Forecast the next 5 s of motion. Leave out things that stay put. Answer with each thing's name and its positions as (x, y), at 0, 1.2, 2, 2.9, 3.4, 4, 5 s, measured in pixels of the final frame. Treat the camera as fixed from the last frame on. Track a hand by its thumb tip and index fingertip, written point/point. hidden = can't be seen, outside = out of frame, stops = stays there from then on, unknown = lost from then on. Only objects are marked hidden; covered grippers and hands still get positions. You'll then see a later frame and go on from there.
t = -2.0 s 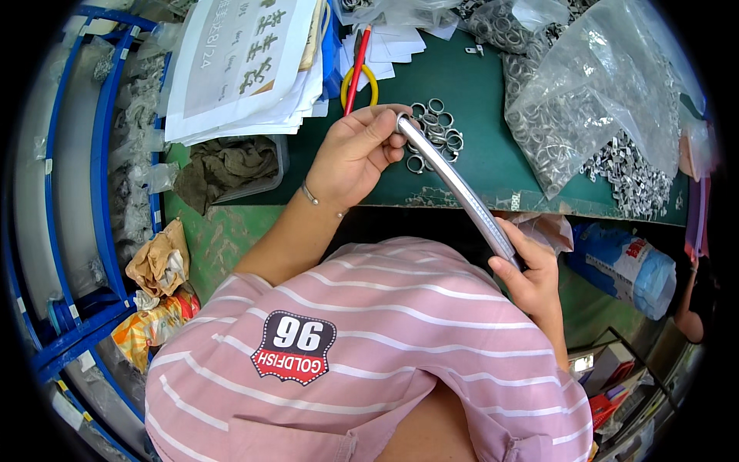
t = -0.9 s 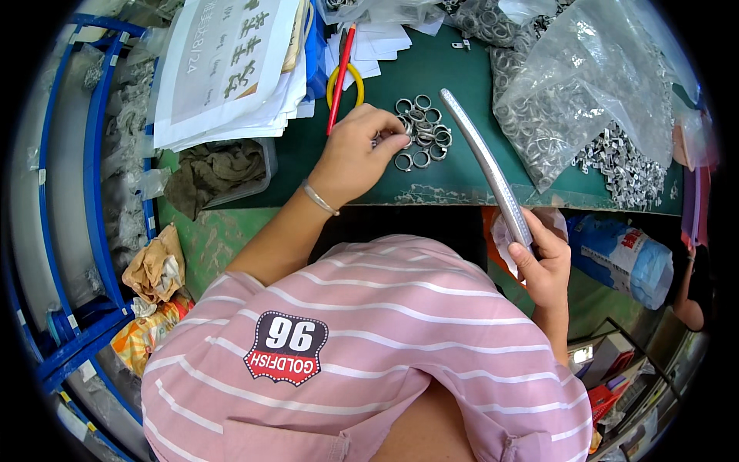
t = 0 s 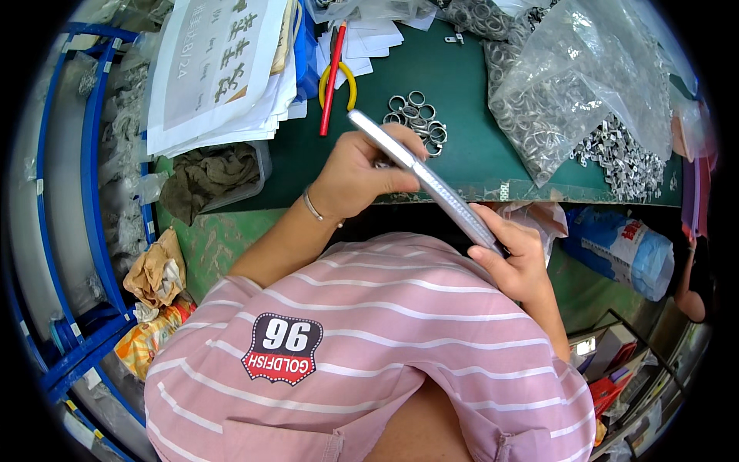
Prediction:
tapered metal ring sizing stick: (430, 181) (458, 171) (446, 171) (475, 169) (439, 168) (492, 158) (450, 166)
silver metal ring: hidden (388, 108) (429, 150) hidden hidden hidden hidden
silver metal ring: hidden hidden hidden (409, 105) (431, 153) hidden hidden
silver metal ring: hidden hidden hidden hidden hidden (400, 98) (445, 156)
left hand: (413, 174)/(416, 140) (370, 100)/(388, 99) (422, 155)/(430, 137) (396, 96)/(407, 99) (432, 155)/(440, 147) (402, 97)/(405, 92) (446, 174)/(449, 150)
right hand: (471, 252)/(475, 206) (488, 250)/(494, 209) (475, 243)/(485, 199) (495, 246)/(505, 209) (474, 241)/(483, 197) (506, 240)/(512, 204) (486, 243)/(495, 199)

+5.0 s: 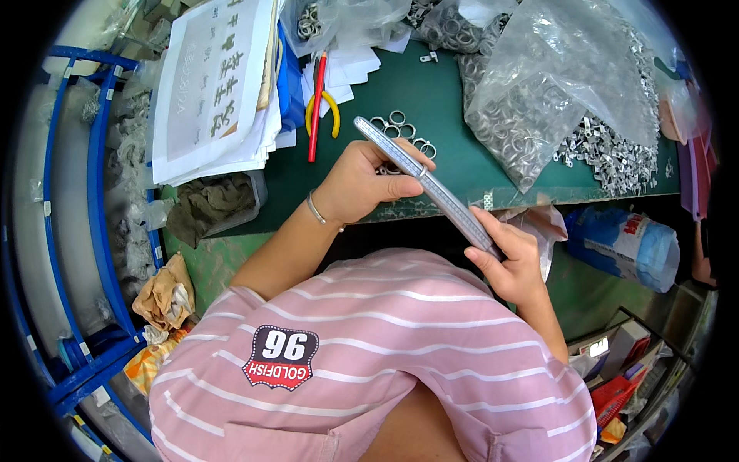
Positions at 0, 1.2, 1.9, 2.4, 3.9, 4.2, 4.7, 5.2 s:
tapered metal ring sizing stick: (430, 182) (505, 174) (480, 173) (428, 177) (457, 184) (431, 171) (453, 180) (459, 170)
silver metal ring: hidden hidden (409, 118) (421, 168) hidden hidden hidden hidden
silver metal ring: hidden hidden hidden hidden (394, 121) (423, 162) hidden hidden
left hand: (422, 190)/(426, 167) outside (411, 112)/(409, 111) (414, 187)/(417, 147) (385, 113)/(398, 111) (422, 174)/(430, 159) (363, 113)/(367, 103) (381, 130)/(381, 122)
right hand: (470, 253)/(475, 210) (515, 252)/(520, 216) (498, 253)/(501, 214) (469, 251)/(475, 204) (483, 255)/(489, 217) (467, 247)/(473, 203) (479, 251)/(484, 212) (484, 246)/(489, 208)

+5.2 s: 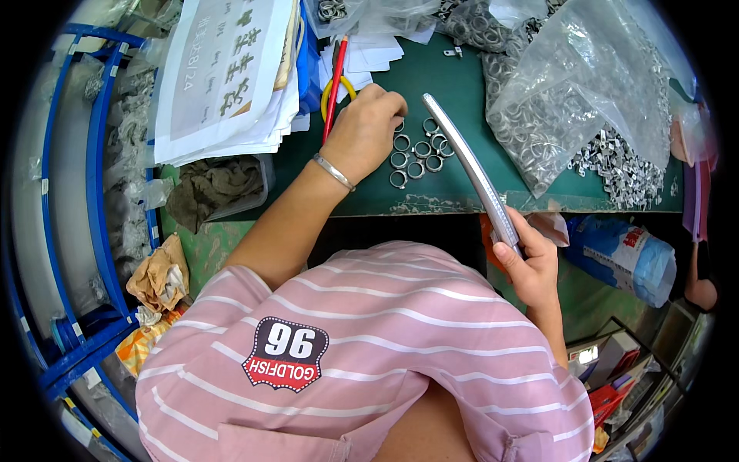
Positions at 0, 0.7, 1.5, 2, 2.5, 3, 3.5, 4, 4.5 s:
tapered metal ring sizing stick: (476, 169) (464, 185) (490, 171) (469, 185) (446, 181) (519, 165) (484, 173) (466, 172) (504, 169)
silver metal ring: (401, 142) (401, 142) (401, 142) (411, 121) (441, 169) hidden hidden hidden hidden
silver metal ring: (431, 126) (431, 126) (431, 126) (431, 126) (431, 126) (432, 128) (430, 101) (461, 162) hidden
left hand: (399, 120)/(400, 112) (408, 122)/(419, 103) (401, 139)/(402, 127) (403, 120)/(417, 106) (432, 177)/(443, 159) (429, 120)/(433, 112) (424, 101)/(442, 99) (458, 169)/(469, 151) outside
right hand: (495, 247)/(503, 210) (487, 256)/(494, 216) (501, 248)/(509, 211) (490, 259)/(496, 220) (484, 258)/(489, 214) (527, 246)/(531, 209) (505, 250)/(515, 209) (494, 252)/(503, 209) (517, 255)/(519, 214)

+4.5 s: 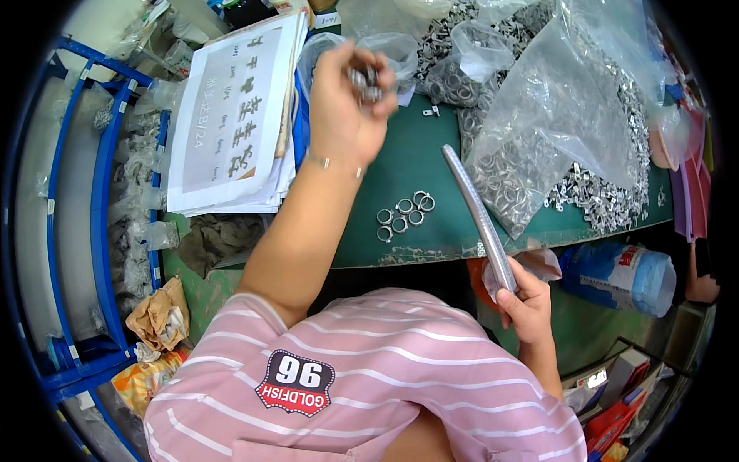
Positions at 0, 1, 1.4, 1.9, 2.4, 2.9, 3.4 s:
tapered metal ring sizing stick: (480, 216) (480, 212) (482, 209) (480, 208) (488, 209) (488, 207) (461, 220)
small clear plastic bag of rings: (393, 58) (390, 96) (397, 103) (389, 88) (400, 84) (381, 85) (381, 85)
silver metal ring: (420, 198) (420, 198) (420, 198) (420, 198) (420, 198) (423, 188) (400, 160)
left hand: (352, 46)/(366, 54) (381, 127)/(399, 103) (391, 124)/(405, 114) (374, 58)/(387, 61) (397, 49)/(399, 53) (426, 197)/(426, 183) (392, 162)/(401, 153)
right hand: (497, 293)/(498, 255) (491, 285)/(495, 250) (493, 285)/(495, 250) (491, 286)/(494, 250) (497, 287)/(502, 251) (495, 282)/(500, 248) (479, 289)/(486, 254)

